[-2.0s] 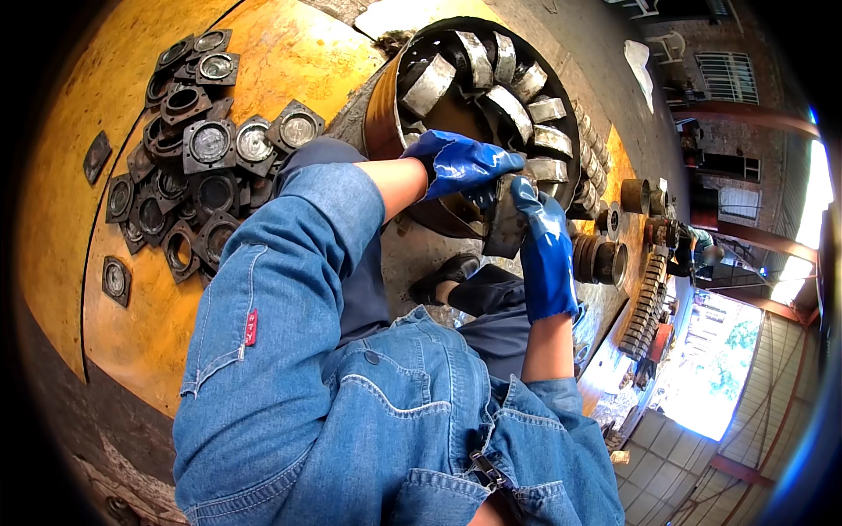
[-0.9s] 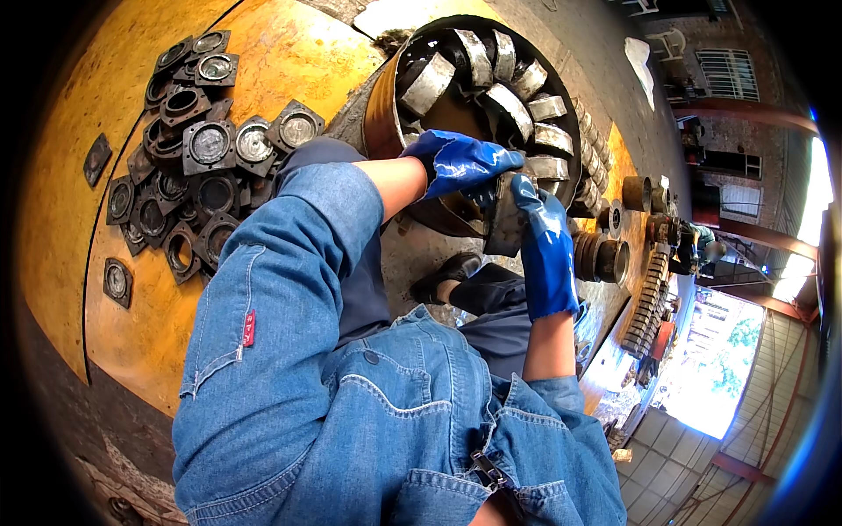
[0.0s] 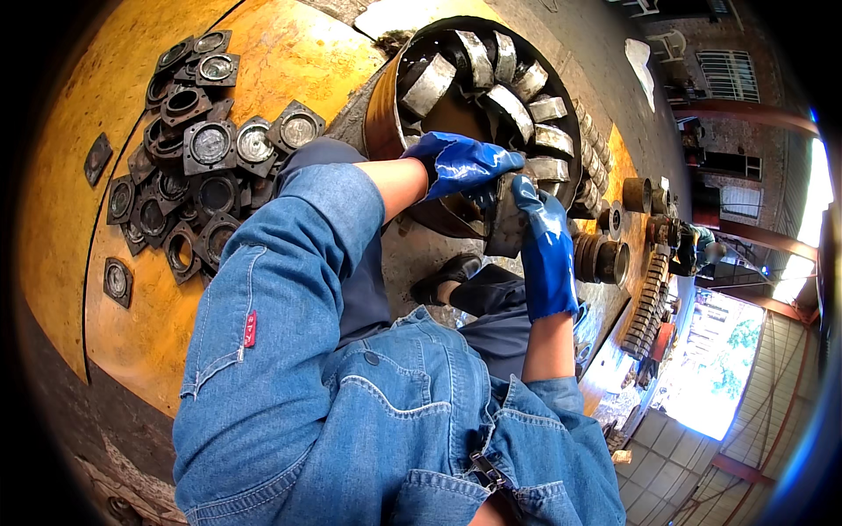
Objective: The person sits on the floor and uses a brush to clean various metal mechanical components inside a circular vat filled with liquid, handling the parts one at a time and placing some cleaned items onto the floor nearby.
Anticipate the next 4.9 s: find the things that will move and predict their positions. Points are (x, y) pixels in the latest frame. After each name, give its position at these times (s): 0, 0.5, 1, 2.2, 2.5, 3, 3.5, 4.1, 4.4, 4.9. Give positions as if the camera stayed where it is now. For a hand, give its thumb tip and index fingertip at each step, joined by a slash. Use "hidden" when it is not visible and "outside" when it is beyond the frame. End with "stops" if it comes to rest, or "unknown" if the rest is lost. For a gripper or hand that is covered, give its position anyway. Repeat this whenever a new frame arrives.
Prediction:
dark square metal bearing housing: (504, 217) (505, 217) (505, 217) (507, 175) (515, 162) (592, 209) (599, 408) hidden hidden hidden
left hand: (523, 162)/(520, 172) (521, 160)/(517, 172) (521, 161)/(516, 171) (484, 140)/(487, 159) (505, 134)/(500, 152) (620, 185)/(603, 197) (655, 367)/(637, 360) (476, 173)/(460, 177) (454, 88)/(452, 99) (437, 46)/(439, 63)
right hand: (528, 185)/(516, 199) (527, 184)/(517, 197) (529, 187)/(523, 195) (500, 207)/(508, 203) (523, 198)/(507, 195) (599, 230)/(570, 214) (599, 418)/(606, 428) (578, 261)/(585, 248) (527, 189)/(534, 193) (529, 149)/(537, 171)

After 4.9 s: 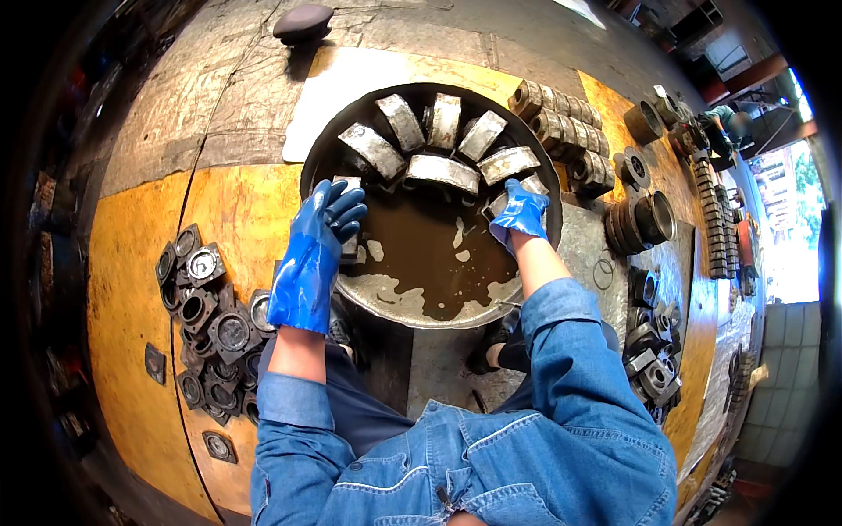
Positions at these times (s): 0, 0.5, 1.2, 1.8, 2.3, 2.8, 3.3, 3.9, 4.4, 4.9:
metal bearing housing with shiny curved edge: (514, 199) (484, 230) (441, 245) (443, 250) (443, 250) (443, 250) (433, 235) (391, 230) stops
thin bent metal scraper tool: hidden hidden hidden hidden (499, 268) (450, 262) (466, 230) (425, 245) (427, 254) (423, 245)
left hand: (321, 180)/(342, 183) (313, 180)/(336, 180) (351, 178)/(370, 185) (428, 246)/(437, 258) (447, 263)/(447, 276) (426, 238)/(440, 250) (439, 258)/(404, 217) (397, 250)/(362, 236) (382, 248)/(357, 230) (396, 233)/(367, 230)
right hand: (495, 180)/(521, 190) (477, 209)/(483, 211) (418, 236)/(422, 230) (506, 287)/(511, 278) (538, 255)/(534, 250) (479, 296)/(473, 254) (484, 252)/(481, 254) (452, 270)/(447, 261) (454, 284)/(453, 275) (447, 274)/(444, 267)

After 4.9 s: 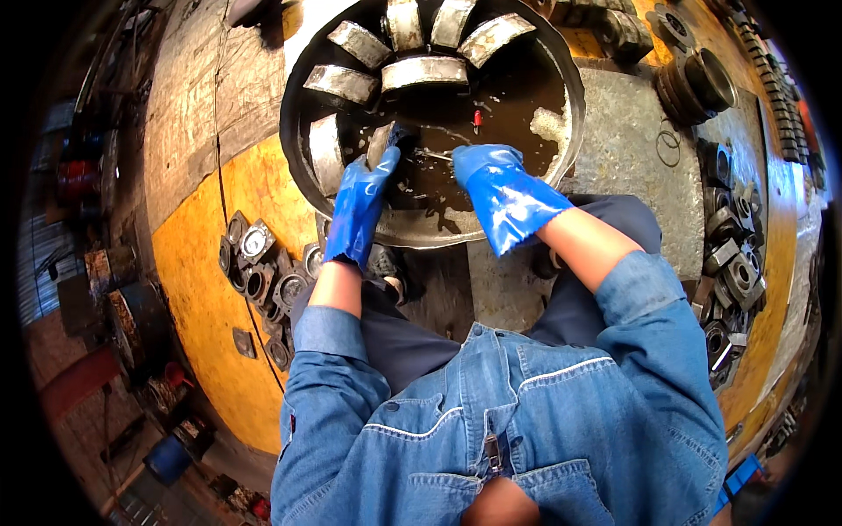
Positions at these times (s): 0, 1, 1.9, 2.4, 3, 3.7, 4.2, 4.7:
thin bent metal scraper tool: (435, 155) (448, 175) hidden hidden hidden hidden hidden hidden
brush with red-tipped handle: (478, 121) (478, 121) (478, 121) (481, 123) (485, 127) (434, 120) (418, 123) (477, 129)
left hand: (395, 153)/(375, 159) (378, 156)/(386, 153) (386, 145)/(393, 154) (382, 149)/(394, 164) (378, 149)/(394, 161) (362, 175)/(364, 140) (363, 175)/(366, 139) (366, 163)/(369, 137)
right hand: (469, 179)/(467, 172) (486, 188)/(480, 184) (530, 195)/(542, 198) (519, 132)/(515, 139) (480, 126)/(484, 132) (432, 106)/(435, 112) (415, 113)/(416, 123) (474, 109)/(470, 124)

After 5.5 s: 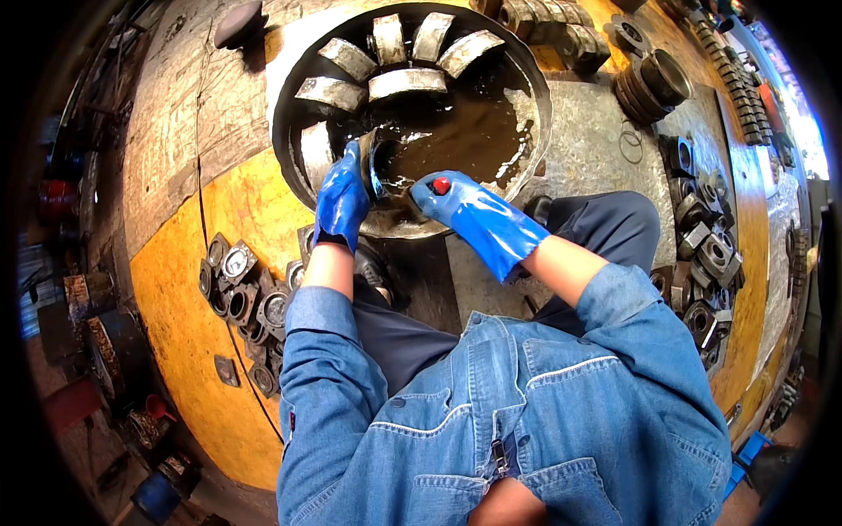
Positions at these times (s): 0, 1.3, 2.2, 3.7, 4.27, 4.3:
brush with red-tipped handle: (416, 189) (429, 160) (393, 178) (396, 163) (386, 174) (390, 182)
left hand: (349, 171)/(354, 141) (370, 146)/(375, 151) (358, 140)/(378, 150) stops
right hand: (414, 192)/(422, 205) (447, 142)/(440, 151) (432, 182)/(430, 180) (426, 152)/(403, 152) (397, 184)/(397, 184) (404, 189)/(404, 189)

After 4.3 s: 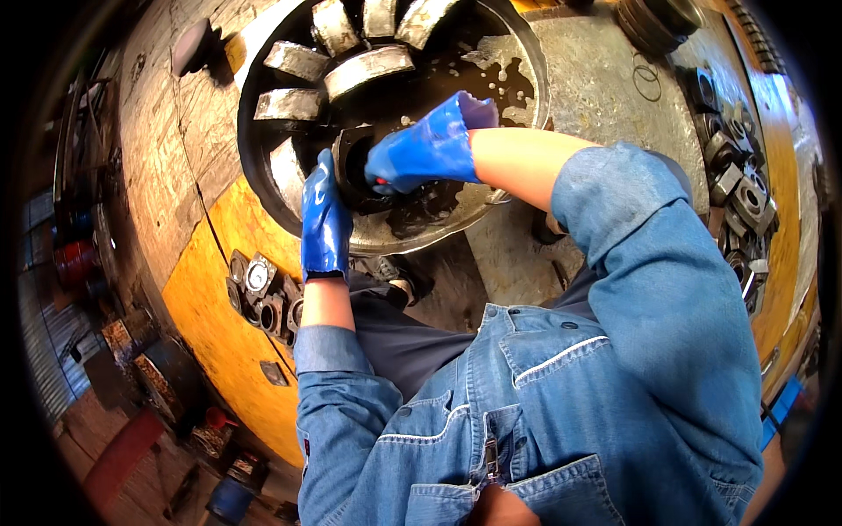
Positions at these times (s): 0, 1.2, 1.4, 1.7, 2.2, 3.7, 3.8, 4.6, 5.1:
brush with red-tipped handle: (378, 178) (382, 160) (386, 148) (391, 153) (369, 170) (393, 152) (393, 147) (372, 158) (365, 149)
right hand: (394, 182)/(395, 180) (383, 144)/(372, 145) (410, 129)/(390, 140) (402, 129)/(388, 139) (379, 187)/(377, 180) (412, 126)/(393, 138) (385, 148)/(378, 148) (399, 182)/(394, 174) (365, 165)/(371, 165)

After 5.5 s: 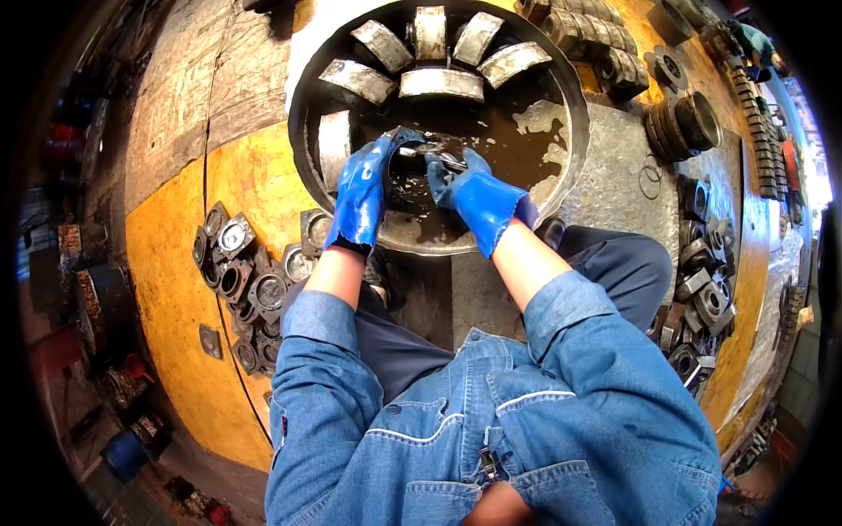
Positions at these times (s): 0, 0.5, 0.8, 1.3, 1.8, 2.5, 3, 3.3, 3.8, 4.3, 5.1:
brush with red-tipped handle: (429, 156) (417, 146) (409, 176) (412, 186) (442, 153) (395, 145) (424, 181) (409, 175) (427, 131) (452, 175) (446, 157)
left hand: (388, 142)/(400, 144) (386, 141)/(400, 140) (388, 144)/(398, 138) (390, 142)/(399, 138) (387, 144)/(391, 139) (376, 146)/(387, 142) (385, 140)/(398, 138) (386, 138)/(406, 138) (385, 139)/(403, 140) (419, 146)/(402, 149) (429, 149)/(413, 155)
right hand: (459, 149)/(433, 153) (406, 162)/(399, 167) (420, 196)/(421, 188) (412, 185)/(414, 179) (462, 135)/(450, 142) (401, 168)/(407, 167) (415, 196)/(416, 179) (430, 185)/(431, 170) (412, 162)/(423, 164) (446, 167)/(439, 156) (443, 183)/(454, 181)

